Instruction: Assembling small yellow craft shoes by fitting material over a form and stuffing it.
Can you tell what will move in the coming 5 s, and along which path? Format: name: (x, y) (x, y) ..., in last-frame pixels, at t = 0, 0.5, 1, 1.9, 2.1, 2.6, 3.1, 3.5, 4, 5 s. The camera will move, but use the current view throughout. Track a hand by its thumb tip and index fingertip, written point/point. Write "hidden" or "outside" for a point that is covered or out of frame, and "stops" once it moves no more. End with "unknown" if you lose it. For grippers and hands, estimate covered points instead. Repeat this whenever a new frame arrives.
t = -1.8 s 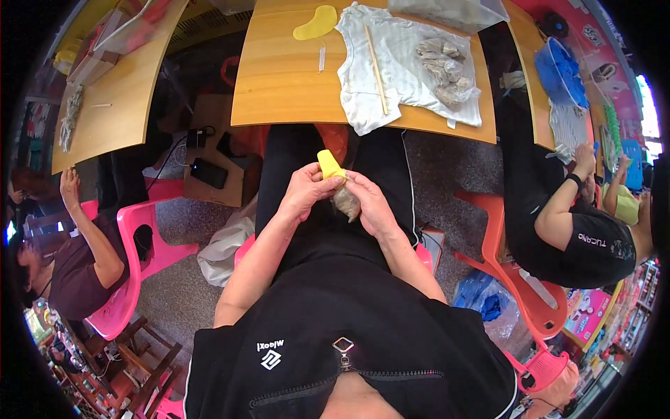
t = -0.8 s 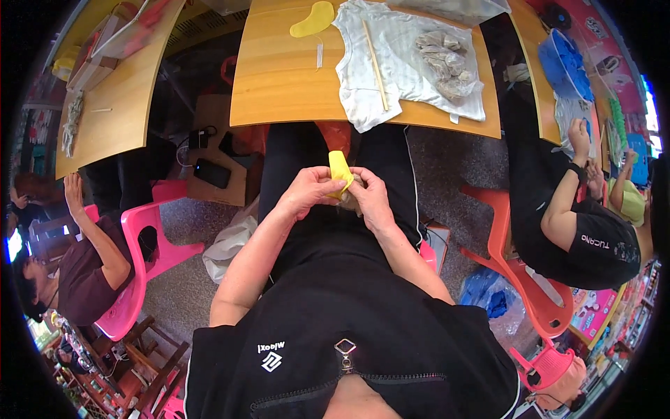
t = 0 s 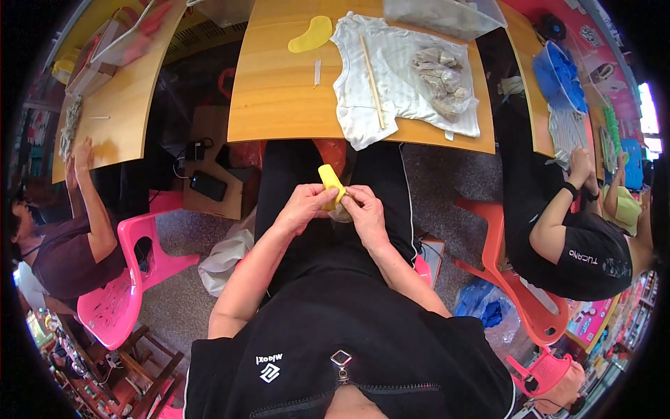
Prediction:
yellow fabric shoe piece: (331, 182) (328, 187) (324, 187) (326, 198) (319, 190) (321, 189) (329, 176) (334, 174) (336, 170) (348, 182)
small beige stuffing pouch: (341, 211) (341, 212) (341, 212) (350, 192) (347, 190) (352, 189) (357, 188) (355, 192) (350, 192) (363, 194)
left hand: (335, 189)/(340, 196) (331, 187)/(337, 195) (334, 189)/(343, 197) (306, 179)/(310, 198) (331, 198)/(327, 185) (314, 172)/(326, 175) (337, 192)/(317, 177) (336, 194)/(328, 183) (333, 181)/(332, 179) (352, 200)/(350, 194)
right hand: (342, 198)/(342, 190) (342, 197)/(335, 186) (345, 195)/(334, 186) (352, 197)/(343, 187) (349, 198)/(342, 185) (344, 193)/(347, 182) (348, 189)/(348, 184) (349, 189)/(351, 185) (345, 195)/(345, 183) (362, 191)/(364, 181)

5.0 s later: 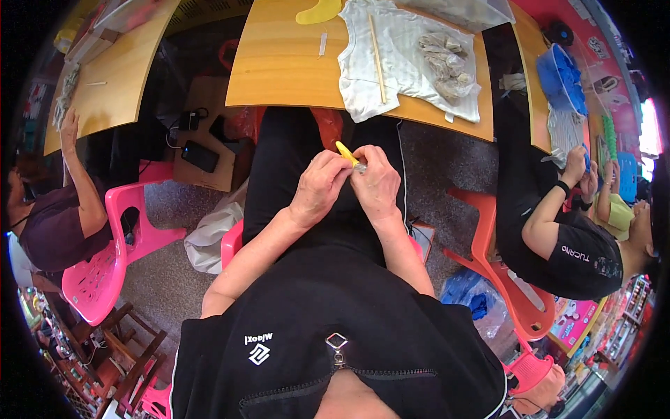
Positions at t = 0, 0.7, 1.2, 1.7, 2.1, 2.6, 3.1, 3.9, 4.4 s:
yellow fabric shoe piece: (345, 154) (343, 141) (324, 154) (326, 142) (328, 151) (323, 136) (328, 147) (315, 138) (305, 132)
small beige stuffing pouch: (359, 168) (362, 158) (345, 159) (339, 159) (347, 153) (344, 154) (341, 156) hidden hidden
left hand: (348, 171)/(347, 165) (350, 154)/(336, 127) (330, 137)/(330, 137) (331, 143)/(335, 140) (339, 158)/(338, 151) (322, 131)/(329, 134) (330, 143)/(335, 147) (317, 136)/(324, 136) (322, 137)/(325, 134)
right hand: (359, 165)/(362, 155) (351, 160)/(358, 156) (342, 159)/(344, 152) (340, 152)/(337, 145) (339, 147)/(345, 139) (335, 153)/(335, 146) (346, 151)/(348, 146) (330, 150)/(335, 137) (312, 139)/(310, 128)

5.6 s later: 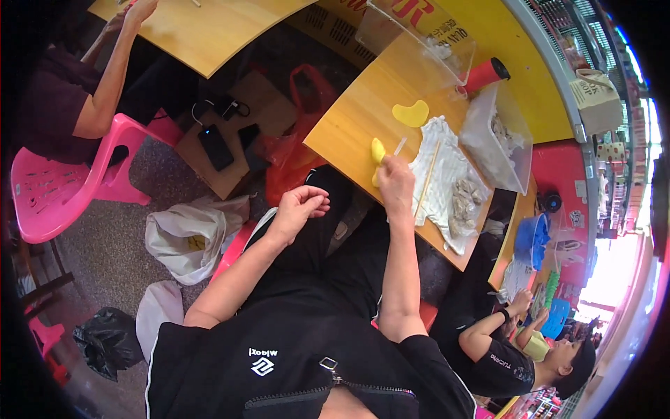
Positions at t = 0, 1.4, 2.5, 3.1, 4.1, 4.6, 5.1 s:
yellow fabric shoe piece: (378, 155) (359, 189) (358, 196) (352, 185) (342, 192) (342, 192) (382, 158)
left hand: (322, 198)/(328, 197) (355, 193)/(360, 181) (357, 190)/(363, 198) (353, 189)/(359, 182) (348, 198)/(351, 189) (340, 191)/(346, 184) (323, 203)/(333, 203)
right hand: (386, 167)/(385, 157) (378, 201)/(383, 195) (364, 221)/(367, 213) (359, 205)/(362, 198) (350, 208)/(351, 201) (346, 207)/(356, 196) (397, 167)/(403, 163)

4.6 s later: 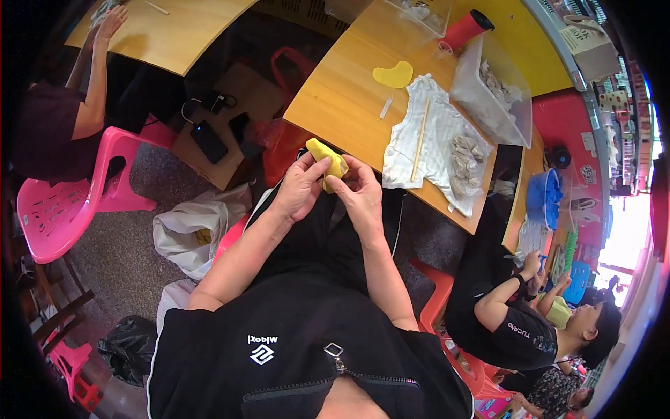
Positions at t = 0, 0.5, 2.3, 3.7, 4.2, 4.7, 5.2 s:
yellow fabric shoe piece: (328, 160) (366, 121) hidden hidden hidden hidden hidden
yellow fabric shoe piece: (395, 75) (395, 75) (395, 75) (345, 144) (357, 157) (356, 159) (335, 152)
left hand: (324, 159)/(331, 151) (310, 175)/(321, 174) (224, 233)/(221, 228) (356, 157)/(358, 153) (356, 160)/(357, 159) (354, 167)/(355, 167) (355, 166)/(348, 174)
right hand: (333, 174)/(343, 163) (383, 127)/(389, 123) (363, 224)/(364, 216) (387, 165)/(391, 144) (384, 169)/(395, 149) (383, 168)/(390, 155) (355, 183)/(361, 173)

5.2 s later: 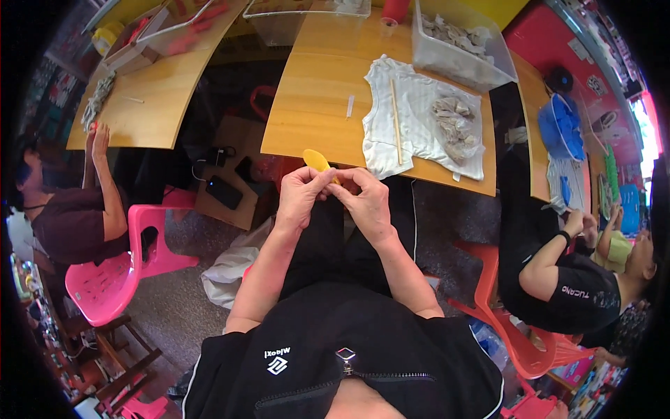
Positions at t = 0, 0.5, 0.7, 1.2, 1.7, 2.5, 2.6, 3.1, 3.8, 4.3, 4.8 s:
yellow fabric shoe piece: (319, 164) (332, 169) (334, 174) (319, 184) (321, 171) (363, 207) (353, 193) (342, 186) (340, 181) (337, 176) (324, 175)
left hand: (329, 171)/(327, 181) (330, 172)/(329, 155) (332, 175)/(335, 164) (329, 174)/(331, 169) (324, 166)/(324, 161) (362, 195)/(368, 202) (353, 181)/(360, 187) (331, 169)/(341, 160) (341, 183)/(348, 181) (331, 177)/(330, 170) (329, 171)/(321, 162)
right hand: (332, 187)/(336, 176) (334, 185)/(339, 184) (331, 188)/(335, 186) (334, 186)/(333, 185) (324, 181)/(329, 169) (344, 164)/(342, 162) (360, 161)/(355, 157) (352, 180)/(348, 179) (354, 186)/(351, 174) (348, 185)/(350, 184) (328, 191)/(328, 188)

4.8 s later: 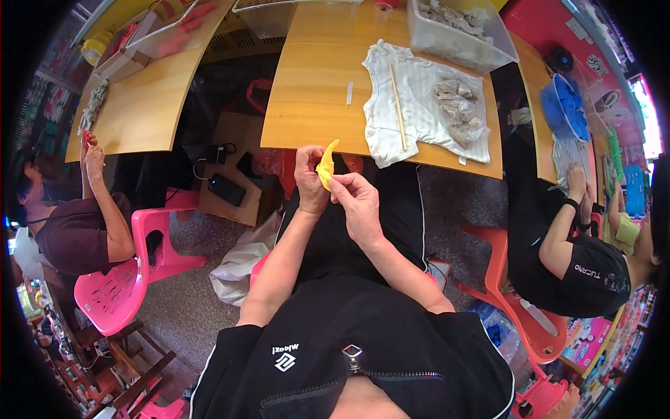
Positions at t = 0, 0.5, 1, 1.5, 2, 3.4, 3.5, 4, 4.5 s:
yellow fabric shoe piece: (327, 166) (322, 170) (324, 167) (347, 168) (336, 156) (319, 160) (310, 159) (305, 149) (329, 164)
wooden stick: hidden hidden hidden hidden hidden (399, 91) (405, 89) (349, 174) (350, 189)
left hand: (332, 161)/(323, 152) (331, 166)/(327, 152) (330, 163)/(332, 151) (342, 170)/(344, 162) (337, 165)/(348, 165) (310, 152)/(316, 148) (299, 148)/(307, 145) (291, 140)/(298, 138) (321, 157)/(329, 159)
right hand: (332, 182)/(332, 178) (328, 186)/(324, 184) (335, 178)/(336, 169) (359, 163)/(359, 160) (356, 169)/(353, 162) (403, 111)/(407, 104) (405, 113)/(407, 106) (378, 197)/(370, 188) (360, 199)/(350, 199)

